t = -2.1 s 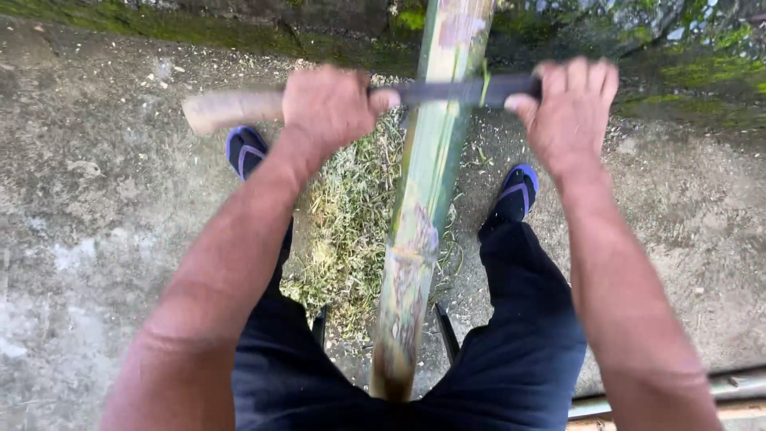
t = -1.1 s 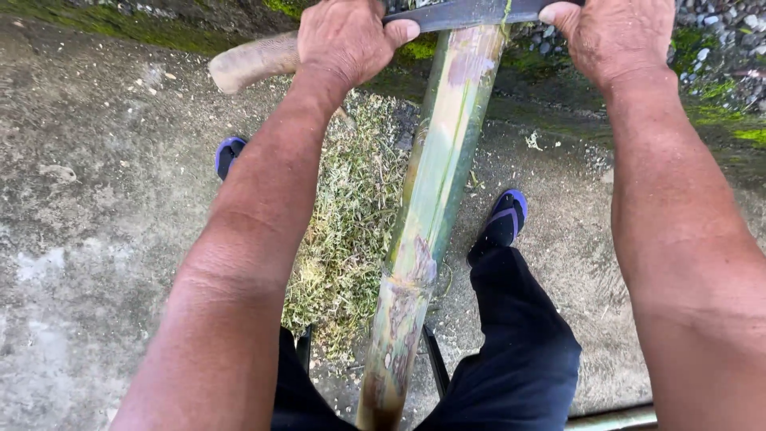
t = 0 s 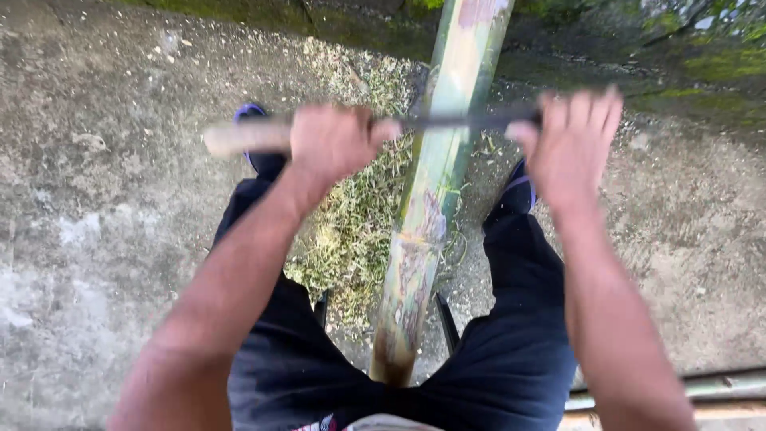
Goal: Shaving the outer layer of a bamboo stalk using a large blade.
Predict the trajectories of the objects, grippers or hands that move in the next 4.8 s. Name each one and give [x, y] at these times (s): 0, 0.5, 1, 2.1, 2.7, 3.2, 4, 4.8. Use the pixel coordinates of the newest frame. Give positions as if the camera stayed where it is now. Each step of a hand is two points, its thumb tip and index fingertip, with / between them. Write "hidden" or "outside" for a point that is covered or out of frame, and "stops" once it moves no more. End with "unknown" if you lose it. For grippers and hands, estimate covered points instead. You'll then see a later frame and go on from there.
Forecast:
machete with wooden handle: [413, 122] [418, 68] [405, 191] [410, 191] [414, 177] [413, 204] [410, 225] [404, 206]
left hand: [399, 127]/[354, 145] [405, 79]/[366, 80] [395, 193]/[357, 199] [400, 188]/[359, 195] [404, 195]/[362, 197] [409, 211]/[369, 209] [399, 215]/[361, 219] [394, 218]/[368, 213]
right hand: [508, 131]/[546, 105] [517, 82]/[551, 52] [488, 201]/[517, 176] [490, 179]/[520, 160] [490, 187]/[519, 162] [497, 208]/[523, 183] [495, 218]/[516, 195] [494, 231]/[515, 203]

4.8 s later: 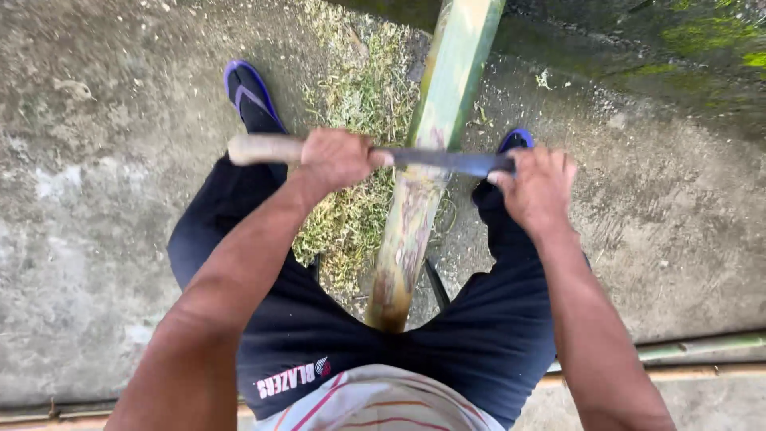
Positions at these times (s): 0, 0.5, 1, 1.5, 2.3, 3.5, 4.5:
machete with wooden handle: [405, 156] [405, 152] [417, 144] [430, 142] [426, 135] [419, 174] [409, 152]
left hand: [395, 165]/[369, 162] [392, 168]/[372, 157] [399, 158]/[374, 153] [409, 165]/[378, 167] [410, 162]/[379, 166] [406, 186]/[383, 183] [400, 176]/[380, 179]
right hand: [490, 184]/[511, 159] [493, 187]/[514, 160] [505, 163]/[527, 132] [586, 246]/[633, 231] [580, 243]/[625, 227] [571, 244]/[617, 229] [574, 241]/[622, 226]

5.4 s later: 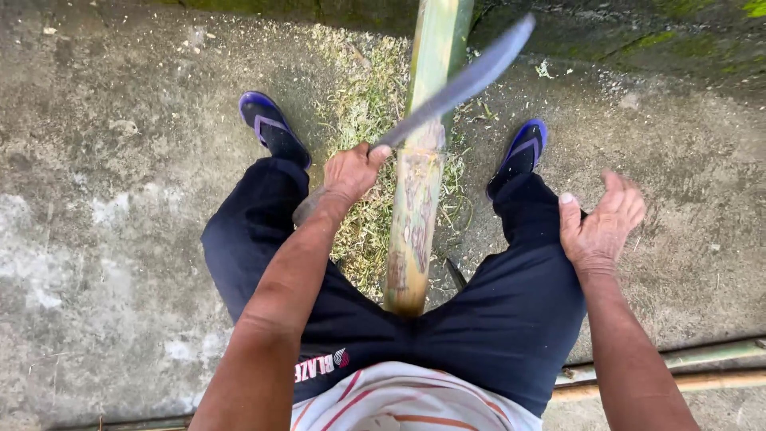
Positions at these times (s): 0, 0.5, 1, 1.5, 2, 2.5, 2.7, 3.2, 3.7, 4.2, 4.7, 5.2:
machete with wooden handle: [403, 129] [425, 172] [424, 169] [422, 200] [390, 95] outside outside outside outside outside outside outside
left hand: [390, 149]/[370, 157] [414, 185]/[400, 188] [412, 191]/[401, 196] [393, 236]/[385, 191] [334, 121]/[331, 113] outside outside outside outside outside outside outside
right hand: [565, 192]/[610, 170] [562, 190]/[603, 166] [529, 165]/[541, 160] [519, 138]/[509, 156] [516, 47]/[506, 70] outside outside outside outside outside outside outside

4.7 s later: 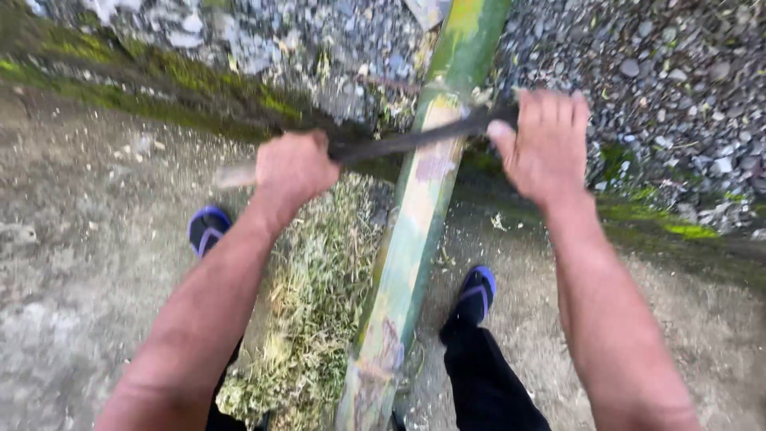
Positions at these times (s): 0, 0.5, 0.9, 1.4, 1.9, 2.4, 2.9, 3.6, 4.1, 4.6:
machete with wooden handle: [383, 146] [374, 156] [370, 163] [347, 151] [361, 231] [352, 337] [359, 270] [373, 195] [385, 158] [383, 215]
left hand: [328, 151]/[321, 150] [317, 160]/[304, 163] [319, 168]/[300, 156] [305, 189]/[292, 187] [310, 234]/[297, 232] [309, 321]/[297, 318] [329, 273]/[313, 276] [342, 223]/[335, 218] [357, 177]/[344, 179] [364, 228]/[329, 231]
right hand: [491, 121]/[532, 87] [476, 140]/[519, 100] [472, 147]/[516, 104] [556, 276]/[605, 245] [536, 420]/[576, 392] [533, 417]/[567, 392] [531, 425]/[566, 401] [514, 200]/[554, 152] [509, 152]/[514, 145] [478, 223]/[491, 211]

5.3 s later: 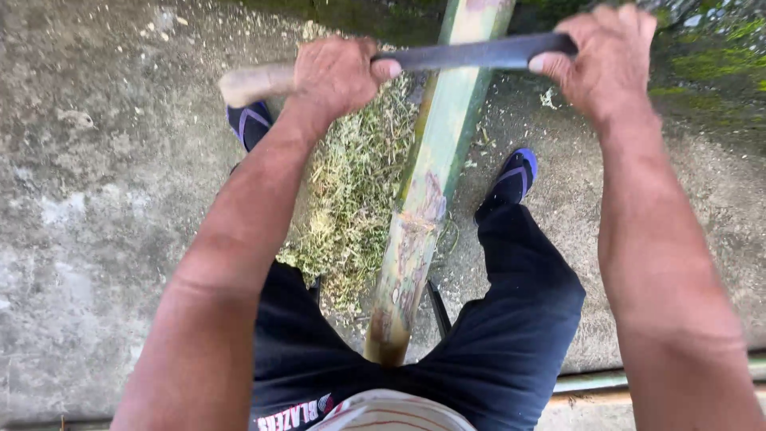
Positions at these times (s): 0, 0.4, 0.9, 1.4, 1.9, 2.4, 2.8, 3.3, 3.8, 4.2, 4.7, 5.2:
machete with wooden handle: [413, 59] [388, 194] [388, 174] [390, 192] [406, 185] [415, 173] [414, 204] [403, 165] [392, 164] [401, 163] [412, 217] [399, 258]
left hand: [403, 62]/[366, 73] [370, 196]/[341, 195] [370, 193]/[346, 186] [373, 197]/[352, 196] [381, 199]/[355, 197] [400, 204]/[368, 203] [406, 187]/[376, 184] [379, 161]/[359, 157] [372, 183]/[356, 181] [380, 167]/[356, 167] [395, 229]/[365, 224] [389, 288]/[387, 303]
right hand: [531, 66]/[549, 44] [483, 207]/[503, 181] [484, 204]/[504, 175] [481, 210]/[505, 177] [498, 194]/[518, 173] [508, 203]/[526, 183] [506, 212]/[522, 191] [502, 160]/[512, 129] [481, 170]/[492, 138] [502, 157]/[518, 131] [499, 218]/[510, 192] [517, 233]/[498, 205]

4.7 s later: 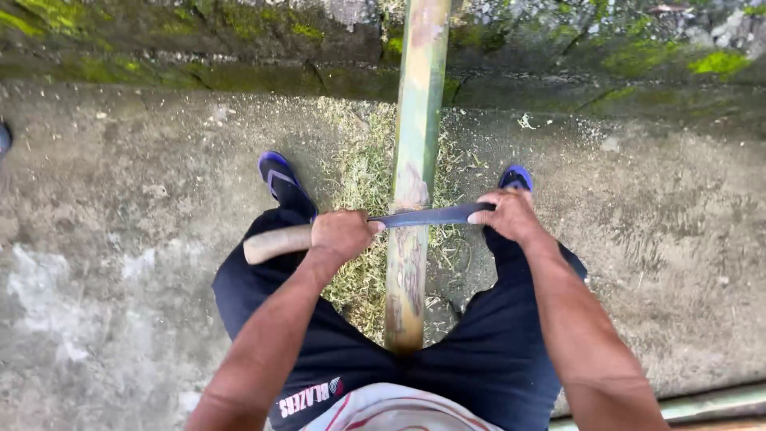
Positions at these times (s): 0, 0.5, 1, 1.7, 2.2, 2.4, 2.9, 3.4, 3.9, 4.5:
machete with wooden handle: [395, 220] [376, 228] [381, 246] [330, 230] [314, 118] [329, 102] [348, 86] [344, 78] [325, 110] [319, 154]
partly shaved green bamboo stalk: [415, 144] [415, 144] [415, 144] [415, 144] [408, 119] [408, 115] [400, 100] [403, 109] [414, 129] [414, 129]
left hand: [379, 224]/[357, 227] [371, 254]/[372, 273] [378, 289]/[377, 285] [348, 237]/[348, 238] [332, 141]/[332, 142] [353, 131]/[355, 137] [364, 126]/[362, 133] [365, 116]/[363, 127] [351, 139]/[349, 149] [344, 167]/[347, 180]
right hand: [469, 217]/[475, 196] [457, 190]/[447, 182] [403, 188]/[400, 190] [441, 254]/[450, 228] [403, 169]/[419, 154] [409, 157]/[412, 146] [386, 156]/[379, 149] [384, 167]/[400, 153] [477, 145]/[500, 117] [466, 227]/[487, 170]

